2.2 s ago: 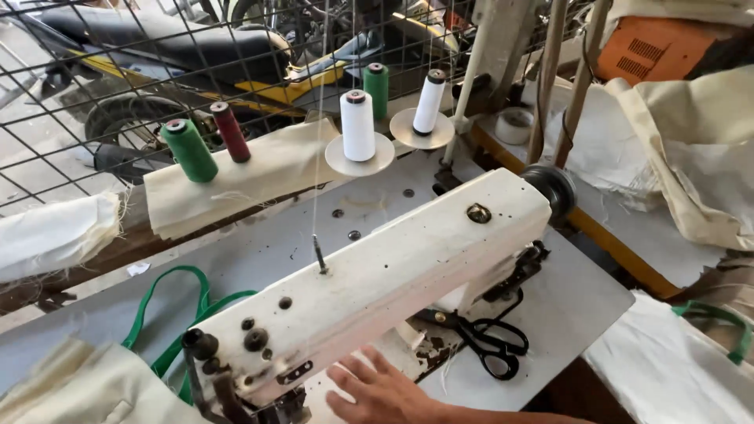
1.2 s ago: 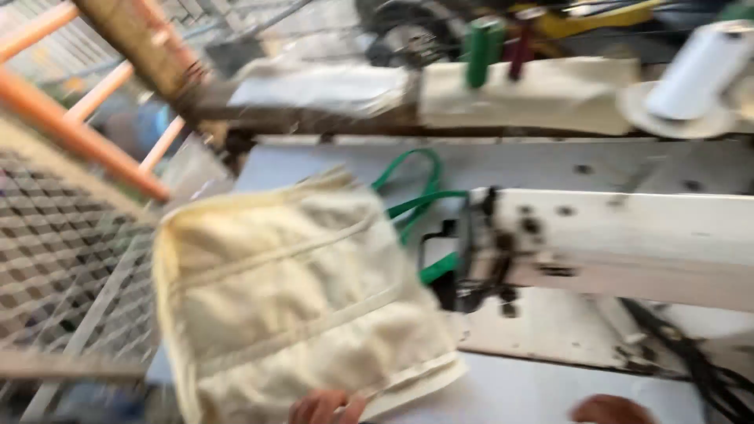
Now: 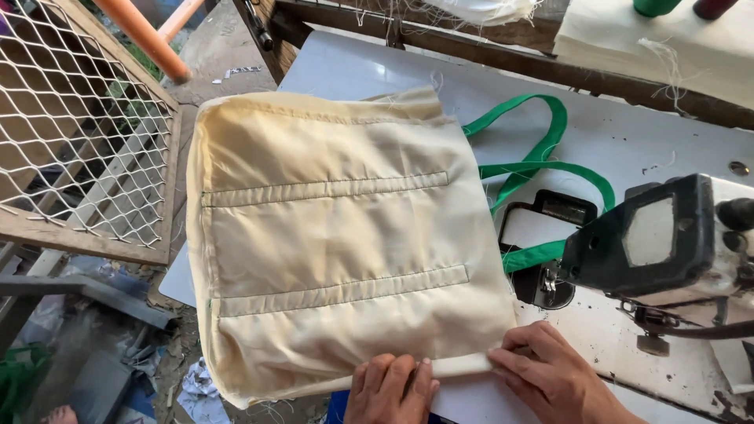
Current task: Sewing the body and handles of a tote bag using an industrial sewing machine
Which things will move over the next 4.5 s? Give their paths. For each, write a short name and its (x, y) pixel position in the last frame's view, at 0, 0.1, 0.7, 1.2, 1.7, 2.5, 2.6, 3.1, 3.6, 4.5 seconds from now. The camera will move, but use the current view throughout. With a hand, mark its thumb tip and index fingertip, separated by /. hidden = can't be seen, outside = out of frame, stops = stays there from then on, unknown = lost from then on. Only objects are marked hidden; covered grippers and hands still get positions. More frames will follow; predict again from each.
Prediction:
cream tote bag with green handles: (344, 245) (343, 246) (341, 246) (338, 248) (334, 248) (377, 270) (373, 289) (381, 364) (374, 365) (372, 359)
left hand: (437, 377)/(425, 362) (431, 369)/(427, 363) (435, 381)/(423, 384) (427, 370)/(403, 383) (463, 370)/(456, 369) (507, 386)/(528, 356) (519, 381)/(535, 353) (546, 389)/(535, 361) (538, 409)/(533, 375) (543, 391)/(529, 358)
right hand: (498, 373)/(491, 353) (499, 375)/(494, 357) (511, 379)/(506, 373) (512, 371)/(519, 374) (507, 366)/(522, 373) (605, 361)/(637, 330) (647, 363)/(709, 315) (555, 356)/(553, 318) (556, 356)/(547, 335) (567, 346)/(557, 304)

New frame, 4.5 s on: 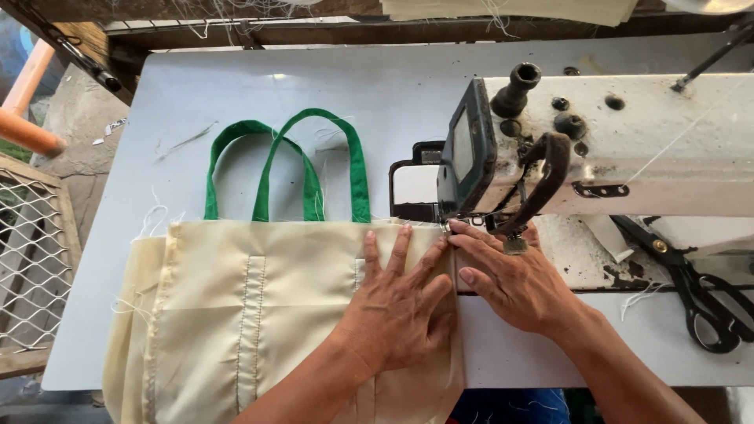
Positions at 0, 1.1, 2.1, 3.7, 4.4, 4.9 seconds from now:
cream tote bag with green handles: (289, 353) (294, 329) (302, 296) (279, 247) (272, 229) (280, 197)
left hand: (452, 317)/(436, 292) (444, 306)/(446, 272) (435, 314)/(449, 281) (373, 374)/(358, 378) (347, 351)/(340, 372) (328, 332)/(332, 341)
right hand: (466, 269)/(452, 235) (463, 338)/(454, 292) (437, 352)/(446, 301) (422, 311)/(391, 305) (374, 308)/(379, 303) (313, 391)/(306, 359)

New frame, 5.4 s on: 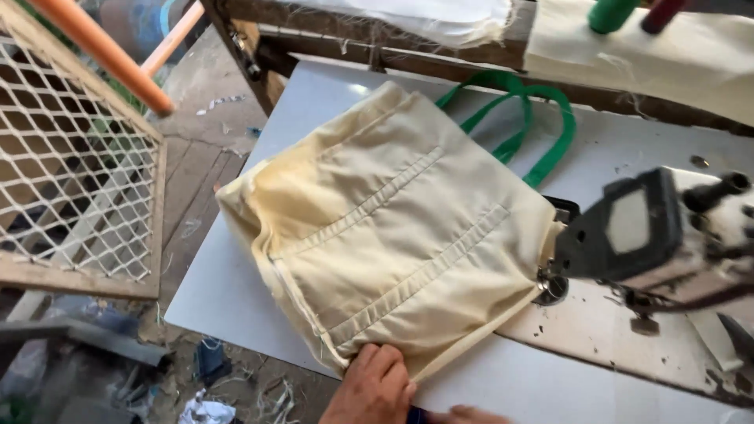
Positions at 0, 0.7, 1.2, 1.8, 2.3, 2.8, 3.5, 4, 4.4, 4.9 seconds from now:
left hand: (416, 385)/(401, 383) (428, 382)/(419, 367) (424, 379)/(420, 381) (426, 380)/(412, 388) (416, 384)/(421, 383) (420, 383)/(412, 388) (413, 371)/(398, 383) (427, 382)/(414, 379) (413, 364)/(397, 387) (425, 385)/(409, 385)
right hand: outside (473, 347)/(460, 338) (476, 351)/(466, 344) (475, 354)/(473, 349) (475, 353)/(467, 345) (467, 348)/(471, 345) (449, 366)/(435, 348) (448, 355)/(457, 360) (449, 349)/(451, 347) (458, 354)/(456, 344)

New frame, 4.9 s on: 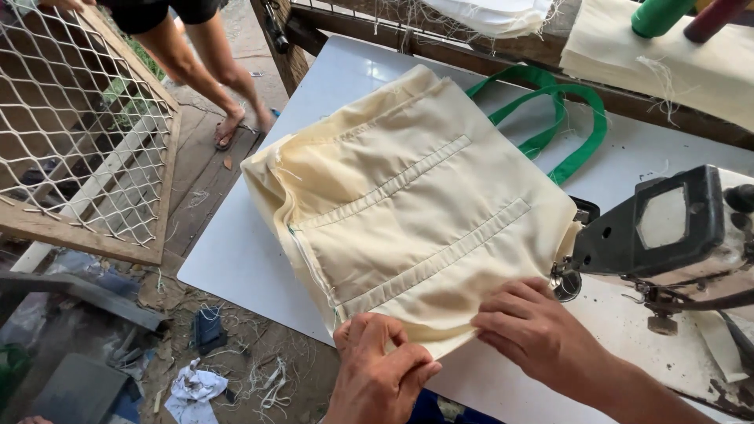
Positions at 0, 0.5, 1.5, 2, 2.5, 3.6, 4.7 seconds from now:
cream tote bag with green handles: (408, 210) (409, 210) (413, 210) (401, 244) (393, 240) (429, 273) (415, 282)
left hand: (442, 363)/(424, 361) (425, 367)/(414, 367) (431, 349)/(410, 365) (456, 409)/(445, 410) (432, 399)/(417, 404) (494, 373)/(466, 376) unknown
right hand: (473, 337)/(473, 327) (472, 330)/(474, 333) (468, 351)/(453, 330) (499, 384)/(487, 375) (497, 379)/(484, 355) (516, 380)/(511, 359) (509, 419)/(503, 413)

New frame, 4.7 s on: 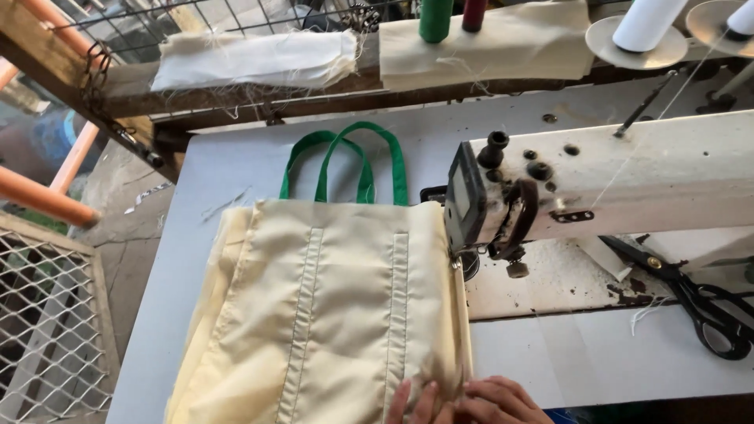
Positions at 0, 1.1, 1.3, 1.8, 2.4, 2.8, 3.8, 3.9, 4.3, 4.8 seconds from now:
cream tote bag with green handles: (336, 330) (331, 335) (328, 318) (329, 310) (325, 311) (321, 302) (316, 272) (314, 274) (327, 261) (339, 241)
right hand: (464, 414)/(456, 412) outside/(472, 423) outside/(468, 413) (490, 419)/(466, 401) outside/(465, 409) outside/(463, 407) (482, 388)/(470, 362) (471, 378)/(461, 347) (443, 348)/(435, 336) (450, 320)/(449, 322)

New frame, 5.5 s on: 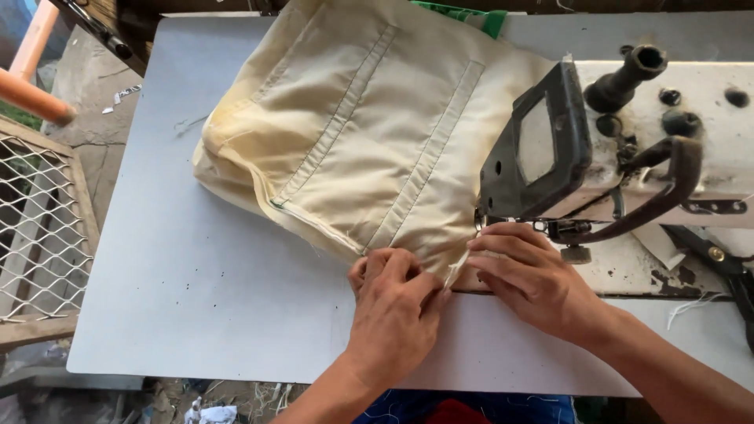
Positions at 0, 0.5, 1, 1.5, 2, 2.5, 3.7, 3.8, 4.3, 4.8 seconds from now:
cream tote bag with green handles: (377, 130) (369, 130) (367, 132) (364, 128) (363, 122) (341, 131) (343, 130) (340, 132) (337, 132) (344, 127)
left hand: (447, 290)/(438, 294) (436, 276)/(431, 280) (451, 281)/(446, 280) (442, 277)/(429, 288) (455, 283)/(471, 243) (481, 264)/(467, 227) (472, 196)/(456, 198) (478, 189)/(453, 193) (463, 228)/(456, 214) (449, 266)/(463, 231)
right hand: (476, 272)/(467, 260) (457, 269)/(454, 259) (456, 270)/(461, 265) (450, 272)/(450, 264) (477, 256)/(481, 263) (481, 258)/(474, 252) (497, 201)/(492, 188) (495, 195)/(493, 183) (491, 222)/(482, 222) (483, 247)/(472, 242)

